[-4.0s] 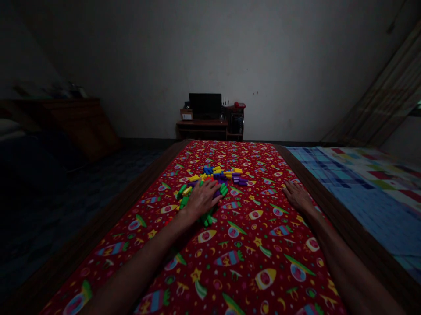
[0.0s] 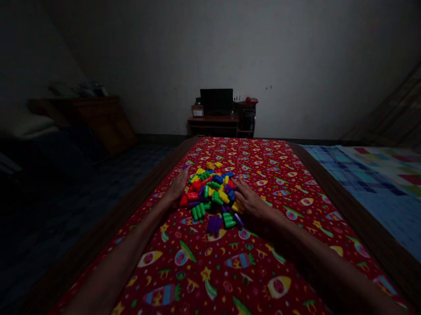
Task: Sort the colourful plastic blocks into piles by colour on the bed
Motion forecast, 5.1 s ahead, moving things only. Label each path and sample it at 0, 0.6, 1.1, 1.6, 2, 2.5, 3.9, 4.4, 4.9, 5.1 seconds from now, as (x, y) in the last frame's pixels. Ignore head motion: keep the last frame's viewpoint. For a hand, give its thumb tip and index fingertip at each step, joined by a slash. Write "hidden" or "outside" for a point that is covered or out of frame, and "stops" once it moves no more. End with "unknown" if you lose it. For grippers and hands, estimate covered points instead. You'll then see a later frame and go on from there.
pile of colourful plastic blocks: (212, 196) (210, 197) (211, 199) (214, 202) (213, 200) (213, 200) (239, 197) (255, 200) (262, 192) (262, 192)
right hand: (232, 197)/(229, 182) (233, 196)/(226, 192) (228, 170)/(224, 167) (248, 167)/(243, 171) (305, 187)/(304, 183) (298, 196)/(297, 189) stops

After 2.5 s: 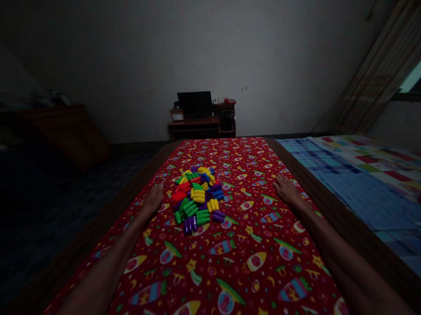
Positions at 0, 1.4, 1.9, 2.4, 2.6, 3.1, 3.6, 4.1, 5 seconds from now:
pile of colourful plastic blocks: (197, 198) (224, 192) (235, 192) (242, 184) (242, 184) (240, 174) (232, 180) (232, 189) (228, 191)
left hand: (162, 186)/(166, 181) (204, 159)/(207, 162) (227, 170)/(233, 166) (234, 216)/(245, 213) (247, 206)/(256, 201) (248, 194)/(252, 189) (264, 184)/(261, 182) (251, 161)/(252, 161) (233, 161)/(231, 165)

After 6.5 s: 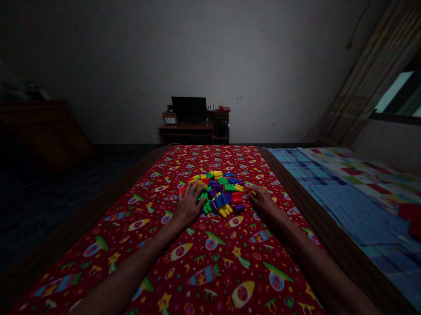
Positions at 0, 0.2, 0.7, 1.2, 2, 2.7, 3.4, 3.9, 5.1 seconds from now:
yellow plastic block: (251, 192) (259, 178) (264, 170) stops
yellow plastic block: (239, 187) (239, 187) (246, 180) (253, 174) (262, 173) stops
yellow plastic block: hidden (217, 197) (217, 197) (217, 197) (219, 198) (220, 196) (241, 184) (256, 175) (256, 175)
left hand: (204, 197)/(205, 184) (195, 193)/(198, 183) unknown
right hand: (249, 194)/(245, 190) (257, 179)/(255, 175) (236, 185)/(239, 188) (256, 174)/(259, 180) (218, 202)/(215, 203) (222, 196)/(220, 194) (247, 172)/(246, 176) (223, 214)/(216, 206) (249, 177)/(245, 174)

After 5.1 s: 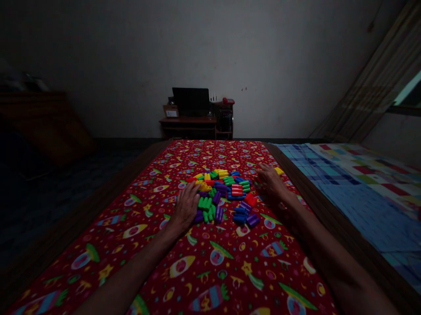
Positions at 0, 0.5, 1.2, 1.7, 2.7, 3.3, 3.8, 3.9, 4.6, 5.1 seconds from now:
yellow plastic block: (205, 187) (202, 186) (277, 174) (275, 175) hidden hidden hidden hidden hidden hidden
yellow plastic block: hidden hidden hidden hidden (245, 179) (269, 174) hidden hidden hidden hidden
yellow plastic block: hidden hidden hidden hidden hidden (220, 191) (271, 171) (272, 176) hidden hidden
yellow plastic block: hidden hidden hidden hidden (222, 173) (222, 173) (222, 173) (222, 173) (235, 163) (250, 165)
left hand: (196, 195)/(201, 185) (196, 195)/(196, 183) (196, 195)/(198, 186) (190, 191)/(189, 181) (191, 193)/(192, 184) (204, 199)/(205, 199) (200, 195)/(202, 198) (199, 195)/(201, 196) (194, 193)/(200, 192) (195, 194)/(200, 192)
right hand: (258, 177)/(253, 174) (202, 190)/(197, 187) (284, 173)/(281, 171) (211, 178)/(206, 173) (244, 173)/(243, 178) (220, 185)/(215, 187) (271, 164)/(269, 165) (270, 163)/(268, 164) (242, 167)/(238, 160) (250, 163)/(249, 164)

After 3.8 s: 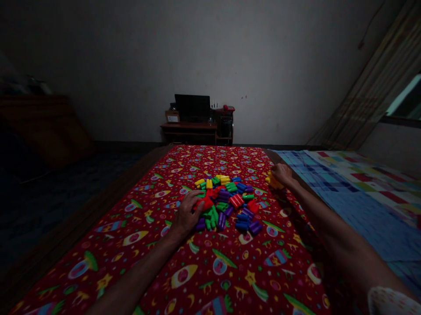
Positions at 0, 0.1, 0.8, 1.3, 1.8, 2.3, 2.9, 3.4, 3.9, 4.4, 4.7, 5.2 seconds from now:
yellow plastic block: (225, 179) (225, 179) (238, 169) (251, 172) (264, 174) (264, 174) (264, 174) hidden hidden hidden hidden hidden
yellow plastic block: hidden hidden (222, 180) (222, 180) (222, 179) (236, 170) (270, 177) hidden hidden hidden hidden hidden
yellow plastic block: hidden hidden (219, 177) (219, 177) (219, 177) (219, 177) (219, 177) (252, 163) (263, 175) hidden hidden hidden
yellow plastic block: (209, 184) (209, 184) (209, 184) (209, 184) (209, 184) (209, 184) (209, 184) (209, 184) (209, 184) (206, 180) (246, 168) (266, 174)
right hand: (272, 170)/(270, 172) (271, 170)/(269, 171) (244, 173)/(240, 166) (252, 170)/(251, 170) (225, 180)/(225, 182) (241, 174)/(238, 168) (226, 177)/(224, 175) (254, 167)/(254, 166) (263, 164)/(264, 168) (205, 184)/(201, 180) (244, 171)/(241, 165) (231, 170)/(228, 171)

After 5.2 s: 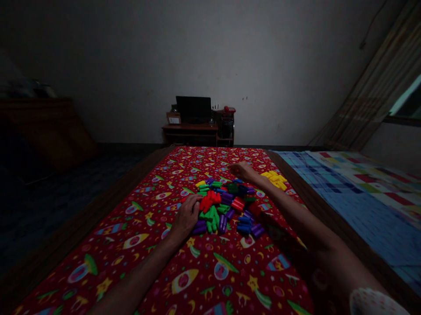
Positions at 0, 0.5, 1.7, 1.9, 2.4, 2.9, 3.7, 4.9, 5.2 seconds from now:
pile of colourful plastic blocks: (226, 208) (226, 208) (225, 208) (224, 207) (211, 213) (207, 228) (198, 236) (198, 240) (198, 240)
yellow plastic block: (201, 184) (197, 182) (268, 177) hidden hidden hidden hidden hidden hidden
red plastic block: hidden hidden (238, 203) (238, 203) (235, 214) (236, 218) (228, 221) (242, 179) (242, 179)
left hand: (198, 203)/(204, 201) (197, 203)/(204, 202) (193, 199)/(197, 192) (188, 196)/(189, 187) (173, 191)/(180, 185) (187, 196)/(197, 198) (182, 194)/(193, 196) stops
right hand: (232, 171)/(230, 173) (195, 187)/(194, 184) (249, 188)/(243, 182) (236, 176)/(230, 178) (211, 172)/(210, 180) (228, 191)/(221, 189) (228, 221)/(228, 219) (225, 200)/(207, 199) (219, 206)/(216, 205)

